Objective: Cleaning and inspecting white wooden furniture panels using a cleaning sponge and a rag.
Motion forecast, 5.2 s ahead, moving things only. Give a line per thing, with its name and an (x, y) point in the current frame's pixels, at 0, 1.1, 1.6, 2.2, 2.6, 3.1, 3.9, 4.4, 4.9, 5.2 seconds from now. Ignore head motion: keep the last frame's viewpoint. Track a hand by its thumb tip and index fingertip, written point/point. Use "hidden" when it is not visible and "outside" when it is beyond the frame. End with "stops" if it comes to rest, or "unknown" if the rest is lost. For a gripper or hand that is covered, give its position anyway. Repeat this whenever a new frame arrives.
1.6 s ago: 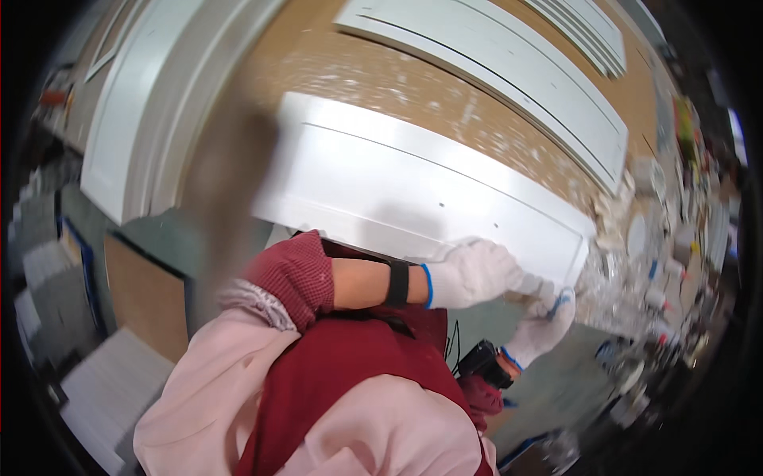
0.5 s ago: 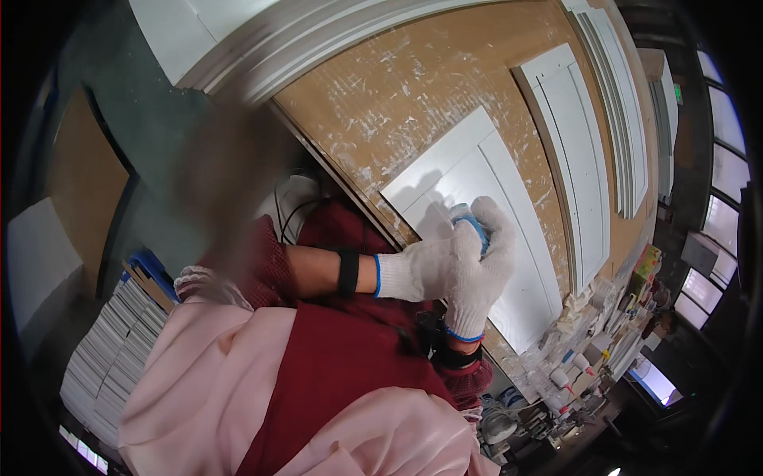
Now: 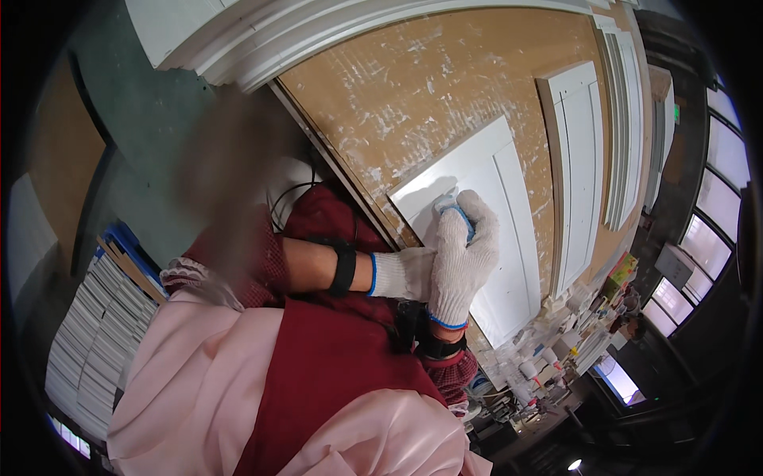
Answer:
white wooden panel with two holes: (491, 226) (494, 227) (495, 226) (495, 227) (490, 217) (482, 226) (474, 219) (471, 219) (478, 216) (478, 209)
small blue and white sponge: (454, 213) (453, 214) (448, 213) (447, 214) (472, 226) (516, 203) (506, 160) (501, 159) (517, 138) (510, 120)
left hand: (444, 297)/(464, 280) (453, 297)/(469, 286) (449, 296)/(464, 287) (449, 297)/(462, 290) (445, 298)/(457, 292) (443, 282)/(458, 273) (431, 283)/(449, 271) (434, 279)/(442, 275) (442, 280)/(456, 268) (442, 277)/(449, 270)
right hand: (448, 212)/(460, 201) (449, 210)/(457, 200) (445, 210)/(455, 201) (443, 208)/(453, 200) (472, 225)/(478, 217) (521, 208)/(525, 197) (505, 156)/(509, 148) (503, 155)/(506, 149) (515, 131)/(519, 126) (512, 114)/(515, 112)

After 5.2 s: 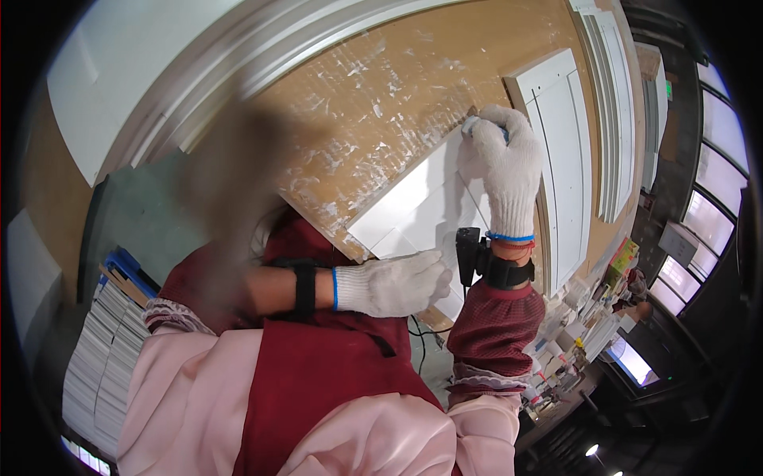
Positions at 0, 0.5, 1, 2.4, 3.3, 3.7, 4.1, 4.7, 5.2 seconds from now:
white wooden panel with two holes: (453, 220) (459, 239) (471, 247) (470, 251) (449, 275) (441, 277) (435, 278) (410, 238) (430, 245)
small blue and white sponge: (477, 126) (512, 207) (428, 277) (444, 294) (397, 325) (400, 340) (414, 343) (414, 347) (413, 350)
left hand: (421, 292)/(427, 284) (423, 294)/(437, 284) (419, 288)/(434, 267) (424, 284)/(434, 267) (296, 214)/(297, 193) (293, 221)/(294, 198) (270, 201)/(271, 187) (235, 198)/(236, 182) (265, 199)/(265, 183)
right hand: (477, 120)/(482, 116) (513, 210)/(512, 192) (427, 283)/(433, 254) (452, 296)/(450, 279) (412, 314)/(398, 303) (413, 328)/(407, 318) (431, 332)/(418, 324) (406, 330)/(441, 309) (428, 340)/(436, 320)

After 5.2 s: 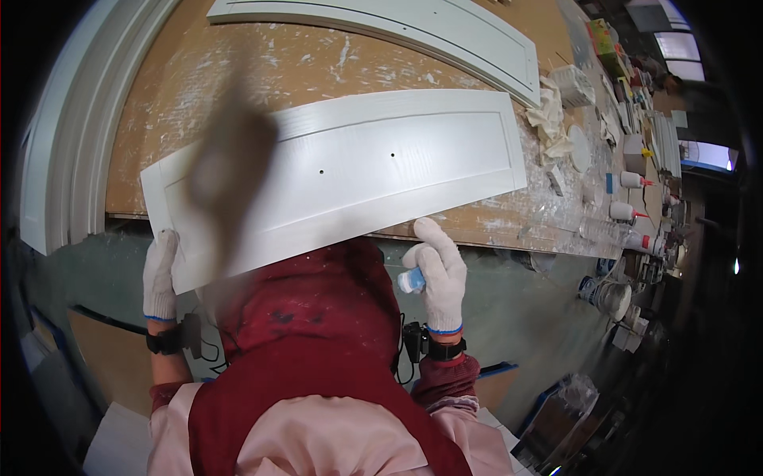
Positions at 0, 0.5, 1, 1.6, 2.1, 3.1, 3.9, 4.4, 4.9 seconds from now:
small blue and white sponge: (411, 281) (311, 258) (279, 267) (308, 261) (306, 253) (304, 253) (305, 257) stops
thin metal scraper blade: (531, 226) (531, 226) (531, 226) (520, 223) (482, 197) (386, 212) (410, 209) (406, 212) (421, 211)
left hand: (165, 234)/(174, 228) (292, 291)/(296, 260) (301, 281)/(297, 259) (295, 258)/(293, 243) (298, 251)/(294, 236) stops
right hand: (417, 257)/(413, 229) (305, 265)/(322, 210) (531, 228)/(548, 232) (523, 214)/(522, 215) (488, 209)/(492, 195) (404, 221)/(396, 207) (424, 226)/(415, 201) (421, 234)/(414, 207) (432, 224)/(429, 199)

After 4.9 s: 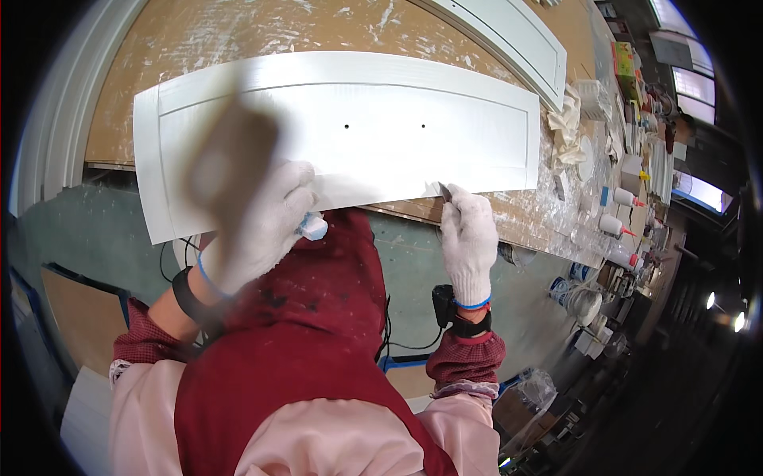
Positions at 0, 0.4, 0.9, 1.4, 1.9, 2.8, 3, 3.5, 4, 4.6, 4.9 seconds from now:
white wooden panel with two holes: (383, 129) (382, 127) (384, 126) (376, 128) (374, 122) (364, 116) (370, 116) (374, 118) (375, 118) (363, 121) (355, 118)
small blue and white sponge: (312, 225) (311, 226) (312, 226) (303, 229) (276, 218) (279, 209) (287, 208) (294, 212) (299, 212) (277, 211) (273, 212)
thin metal scraper blade: (445, 193) (433, 186) (423, 188) (497, 196) (500, 208) stops
clear plastic bottle with red cap: (606, 250) (606, 250) (606, 250) (606, 250) (606, 250) (575, 245) (508, 239) (474, 217) (520, 228) (591, 255) (591, 252)
left hand: (298, 219)/(297, 205) (301, 219)/(296, 206) (302, 219)/(297, 205) (294, 213)/(291, 198) (282, 212)/(278, 194) (287, 208)/(274, 197) (290, 206)/(280, 193) (293, 208)/(287, 196) (283, 209)/(277, 198) (287, 205)/(278, 195) (288, 205)/(276, 196)
right hand: (442, 206)/(445, 180) (437, 205)/(436, 175) (430, 208)/(428, 184) (503, 196)/(513, 183) (582, 209)/(586, 217) (566, 239)/(575, 229) (491, 234)/(507, 216) (471, 234)/(495, 195) (496, 238)/(525, 210) (591, 243)/(603, 261) (594, 240)/(602, 257)

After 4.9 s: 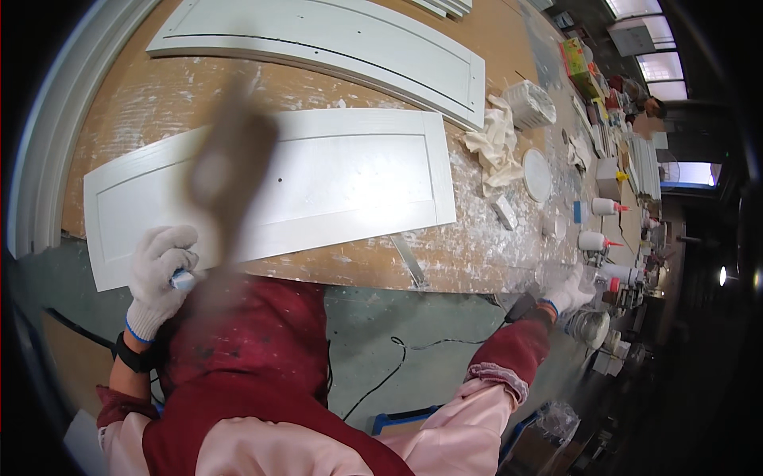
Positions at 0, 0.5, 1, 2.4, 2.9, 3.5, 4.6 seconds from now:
small blue and white sponge: (182, 280) (186, 284) (204, 288) (218, 283) (208, 292) (168, 304) (165, 300)
cream cloth rag: (495, 145) (495, 145) (489, 137) (395, 200) (402, 202) (329, 204) (194, 182)
left hand: (198, 273)/(181, 265) (199, 273)/(183, 269) (205, 276)/(192, 267) (213, 275)/(203, 263) (199, 283)/(188, 270) (168, 288)/(158, 277) (168, 286)/(155, 279)
right hand: (575, 266)/(589, 282) (555, 270)/(572, 281) (483, 145)/(488, 117) (378, 211)/(378, 194) (381, 211)/(383, 193) (323, 222)/(320, 200) (175, 235)/(165, 219)

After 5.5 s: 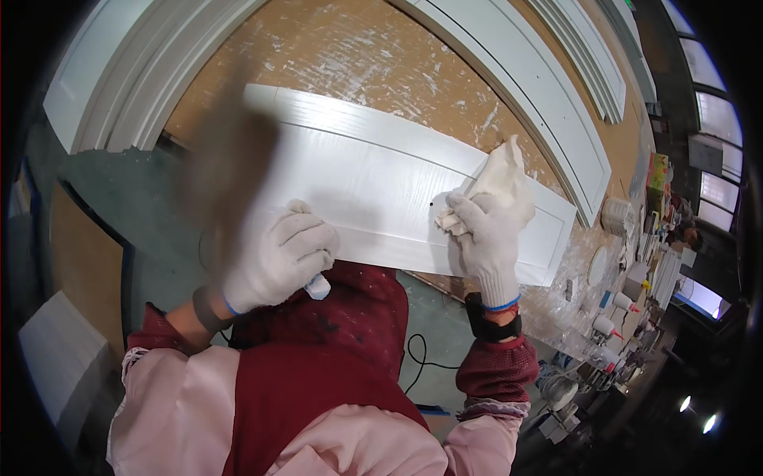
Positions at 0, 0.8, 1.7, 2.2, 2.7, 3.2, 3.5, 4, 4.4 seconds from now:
white wooden panel with two holes: (396, 194) (446, 207) (406, 210) (415, 216) (417, 212) stops
small blue and white sponge: (317, 287) (360, 277) (360, 296) (365, 299) (369, 294) (370, 295) (370, 297) (379, 296) (370, 290)
cream cloth rag: (495, 188) (535, 268) (554, 238) (558, 241) (545, 259) (513, 230) (493, 227) (461, 171) (456, 228)
left hand: (320, 272)/(320, 266) (357, 261)/(362, 252) (358, 277)/(367, 271) (360, 278)/(367, 268) (363, 273)/(375, 264) (363, 277)/(374, 270) (362, 278)/(373, 270) (380, 275)/(390, 266) (365, 267)/(383, 261)
right hand: (439, 214)/(435, 201) (515, 286)/(530, 270) (539, 227)/(539, 225) (539, 226)/(541, 223) (565, 244)/(566, 227) (498, 202)/(500, 192) (506, 200)/(508, 190) (385, 150)/(386, 144) (460, 217)/(460, 197)

